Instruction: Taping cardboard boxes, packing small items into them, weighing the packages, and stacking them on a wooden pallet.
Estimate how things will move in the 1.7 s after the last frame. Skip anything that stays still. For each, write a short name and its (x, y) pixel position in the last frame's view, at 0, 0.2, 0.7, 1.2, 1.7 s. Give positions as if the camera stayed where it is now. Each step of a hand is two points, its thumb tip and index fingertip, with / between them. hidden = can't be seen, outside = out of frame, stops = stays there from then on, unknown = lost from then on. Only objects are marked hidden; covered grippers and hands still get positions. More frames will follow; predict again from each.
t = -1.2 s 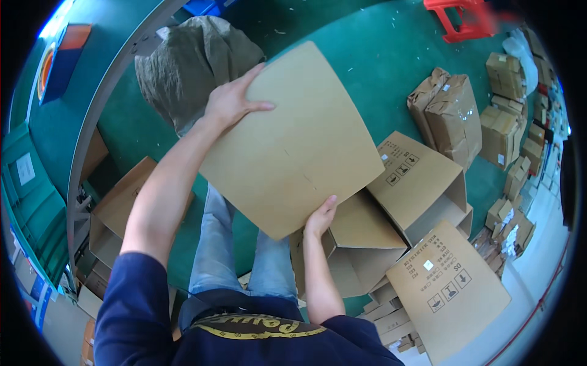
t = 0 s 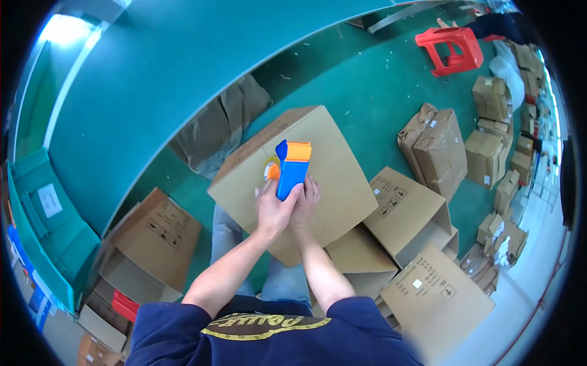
brown cardboard box: (295, 181) (299, 183) (285, 185) (291, 181) (280, 179)
blue and orange tape dispenser: (290, 167) (299, 177) (284, 183) (292, 184) (291, 169)
left hand: (300, 189)/(287, 186) (308, 194)/(294, 196) (279, 213)/(282, 199) (277, 151)/(269, 128) (261, 138)/(264, 134)
right hand: (291, 186)/(296, 175) (306, 196)/(311, 182) (275, 194)/(294, 171) (289, 189)/(298, 165) (281, 181)/(295, 161)

